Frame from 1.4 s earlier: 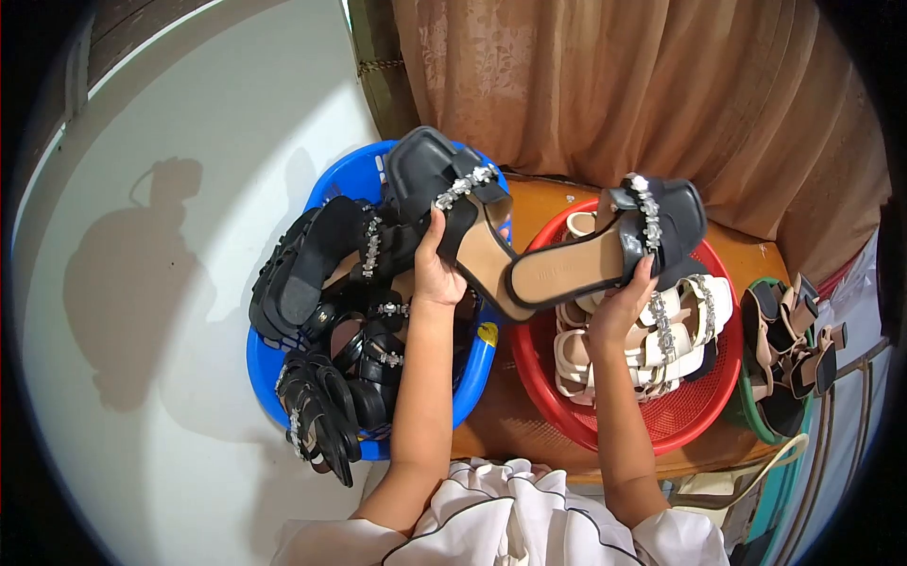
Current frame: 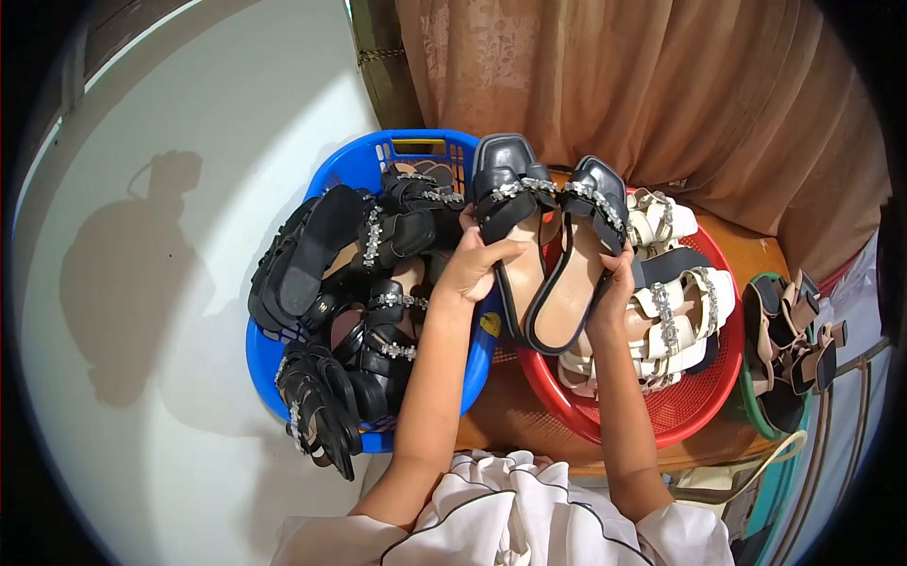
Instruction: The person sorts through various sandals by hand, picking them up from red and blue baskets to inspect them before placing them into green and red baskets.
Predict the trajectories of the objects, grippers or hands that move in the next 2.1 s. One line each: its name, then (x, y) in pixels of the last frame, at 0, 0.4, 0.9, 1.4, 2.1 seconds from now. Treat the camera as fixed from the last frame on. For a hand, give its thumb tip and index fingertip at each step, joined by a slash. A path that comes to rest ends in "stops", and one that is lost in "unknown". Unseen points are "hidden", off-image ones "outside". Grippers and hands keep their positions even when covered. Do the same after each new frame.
black rhinestone slide sandal: (514, 238) (507, 228) (505, 226) (479, 225) (487, 227)
black rhinestone slide sandal: (581, 255) (581, 249) (577, 247) (585, 253) (608, 260)
left hand: (525, 245)/(493, 201) (504, 205)/(482, 192) (460, 194)/(482, 195) (495, 219)/(543, 196) (493, 211)/(550, 202)
right hand: (605, 258)/(613, 231) (612, 246)/(610, 223) (612, 239)/(582, 229) (589, 251)/(550, 232) (603, 251)/(556, 235)

